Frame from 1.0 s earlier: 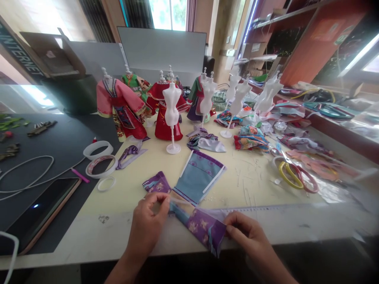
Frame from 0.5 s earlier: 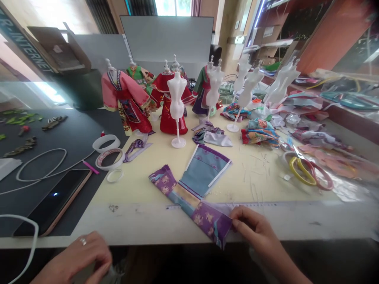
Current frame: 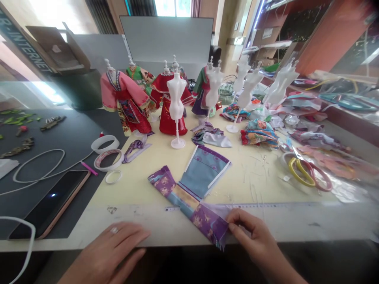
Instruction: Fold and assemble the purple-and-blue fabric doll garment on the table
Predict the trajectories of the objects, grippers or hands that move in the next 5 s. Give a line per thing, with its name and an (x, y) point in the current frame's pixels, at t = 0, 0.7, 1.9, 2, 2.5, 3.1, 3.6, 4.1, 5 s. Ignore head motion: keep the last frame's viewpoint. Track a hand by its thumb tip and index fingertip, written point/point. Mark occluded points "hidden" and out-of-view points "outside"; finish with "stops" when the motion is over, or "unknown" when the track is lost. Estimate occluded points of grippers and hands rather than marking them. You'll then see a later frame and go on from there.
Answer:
purple-and-blue fabric doll garment: (192, 192) (185, 192) (185, 194) (184, 194) (186, 192) (187, 192) stops
left hand: (139, 255)/(148, 237) (166, 190)/(166, 191) (217, 239)/(222, 233) (220, 239)/(223, 232) (230, 246)/(226, 229) (220, 234)/(227, 234) (225, 236)/(231, 236) (228, 236)/(233, 229) (218, 205)/(218, 213)
right hand: (230, 222)/(230, 231) (223, 213)/(220, 220) (233, 213)/(232, 222) (233, 213)/(232, 222) (241, 213)/(237, 219) (243, 226)/(230, 219) (243, 226)/(230, 218) (243, 229)/(228, 222) (243, 232)/(229, 222)

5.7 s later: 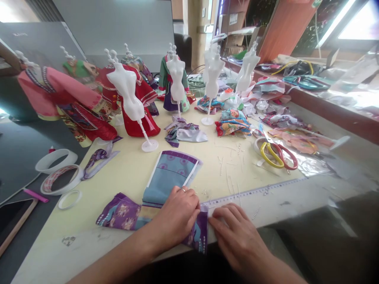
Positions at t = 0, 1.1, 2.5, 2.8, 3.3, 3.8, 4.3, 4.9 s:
left hand: (198, 206)/(197, 214) (198, 207)/(198, 214) (196, 202)/(198, 204) (198, 228)/(204, 231) (190, 234)/(200, 230) (197, 204)/(199, 209) (198, 204)/(203, 208) (200, 207)/(203, 211)

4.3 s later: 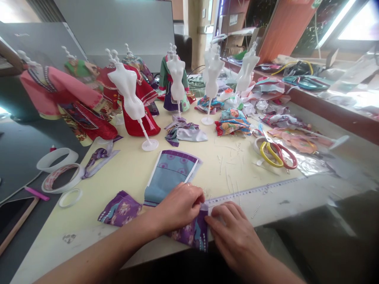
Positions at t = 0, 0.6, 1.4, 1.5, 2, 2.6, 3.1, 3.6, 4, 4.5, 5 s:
left hand: (197, 203)/(202, 207) (199, 206)/(202, 210) (201, 209)/(201, 214) (200, 208)/(201, 214) (201, 209)/(202, 212) (201, 208)/(201, 214) (196, 210)/(200, 210) (197, 211)/(197, 217) (192, 209)/(193, 209) (189, 208)/(188, 214) (189, 207)/(187, 213)
right hand: (217, 227)/(204, 223) (217, 227)/(204, 223) (217, 227)/(206, 224) (217, 227)/(208, 226) (218, 226)/(211, 229) (218, 224)/(210, 224) (219, 223)/(206, 218) (216, 225)/(209, 229) (216, 226)/(204, 222) (217, 225)/(205, 218) (194, 255)/(187, 238)

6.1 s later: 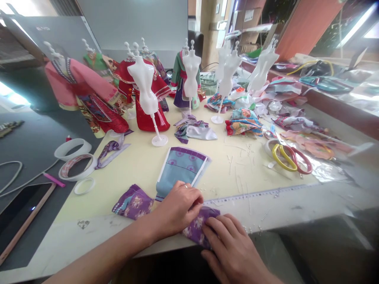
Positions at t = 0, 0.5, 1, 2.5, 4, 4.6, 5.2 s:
left hand: (201, 203)/(202, 208) (201, 203)/(200, 210) (201, 202)/(199, 210) (199, 206)/(202, 206) (187, 207)/(194, 212) (186, 211)/(194, 214) (195, 231)/(209, 220)
right hand: (207, 246)/(202, 230) (207, 246)/(201, 232) (206, 250)/(200, 237) (215, 206)/(209, 211) (218, 210)/(209, 213) (219, 216)/(209, 214) (234, 216)/(221, 208)

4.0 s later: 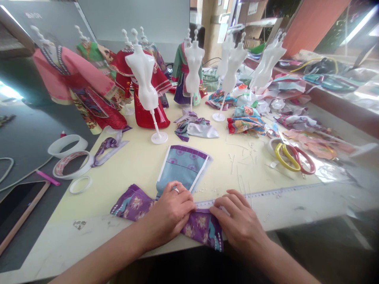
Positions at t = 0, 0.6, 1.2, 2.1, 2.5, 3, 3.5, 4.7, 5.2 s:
purple-and-blue fabric doll garment: (166, 188) (165, 189) (173, 195) (173, 194) (174, 193) (173, 196) (173, 196) (167, 202) (166, 187)
left hand: (189, 208)/(196, 213) (187, 212)/(195, 214) (197, 233)/(211, 221) (214, 235)/(218, 212) (214, 236)/(218, 212) (206, 243)/(207, 220) (211, 254)/(211, 224) (152, 257)/(155, 226) (131, 188)/(141, 190)
right hand: (220, 211)/(211, 213) (221, 218)/(211, 214) (238, 217)/(224, 209) (234, 222)/(220, 216) (228, 224)/(217, 216) (227, 225)/(218, 216) (228, 228)/(218, 216) (209, 163)/(207, 159) (212, 162)/(212, 166)

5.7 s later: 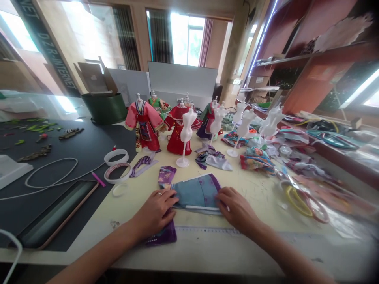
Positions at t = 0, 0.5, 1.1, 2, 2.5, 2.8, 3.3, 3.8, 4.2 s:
purple-and-blue fabric doll garment: (185, 197) (175, 196) (175, 196) (173, 194) (173, 196) (174, 194) (177, 188) (178, 192) (179, 193)
left hand: (173, 209)/(180, 199) (161, 177)/(158, 168) (154, 171)/(154, 164) (169, 174)/(173, 164) (160, 167)/(161, 161) (162, 171)/(164, 168) (195, 206)/(199, 208) (214, 214)/(215, 217) (211, 210)/(211, 215)
right hand: (220, 203)/(216, 202) (211, 193)/(208, 192) (209, 187)/(207, 185) (208, 187)/(205, 188) (207, 188)/(205, 187) (212, 184)/(209, 184) (216, 185)/(215, 186) (217, 187)/(214, 184) (217, 189)/(214, 185)

